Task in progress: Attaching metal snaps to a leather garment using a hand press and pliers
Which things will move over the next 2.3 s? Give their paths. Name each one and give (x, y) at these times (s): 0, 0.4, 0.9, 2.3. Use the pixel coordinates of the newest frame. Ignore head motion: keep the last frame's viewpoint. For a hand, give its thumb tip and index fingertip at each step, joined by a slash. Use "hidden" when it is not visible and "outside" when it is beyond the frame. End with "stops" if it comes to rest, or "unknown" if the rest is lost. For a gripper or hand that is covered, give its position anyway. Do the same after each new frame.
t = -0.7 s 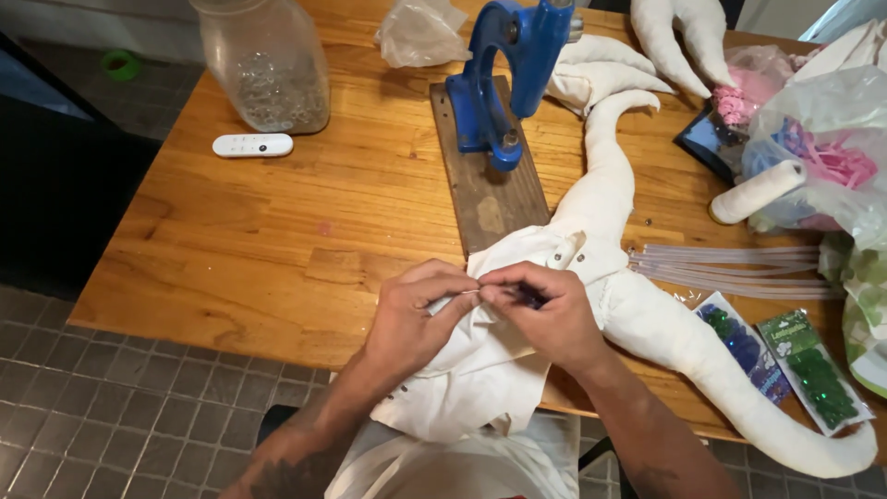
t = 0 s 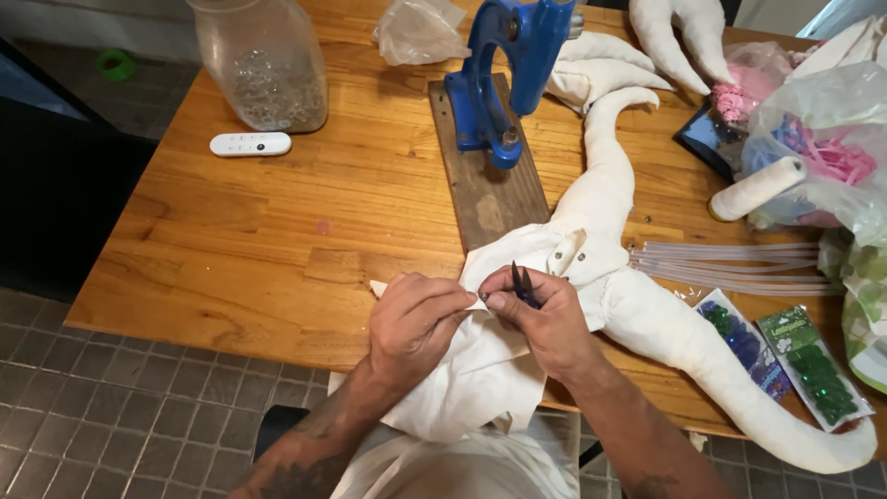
white leather garment with snaps and stuffed horns: (492, 353) (501, 331) (503, 327) (497, 340)
small purple-handled pliers: (523, 287) (685, 192) (675, 182) (647, 171)
left hand: (475, 299)/(476, 301) (441, 295)/(438, 287) (424, 285)/(421, 283) (418, 332)/(426, 327)
right hand: (485, 294)/(485, 287) (658, 200)/(662, 199) (656, 192)/(652, 189) (645, 183)/(653, 180)

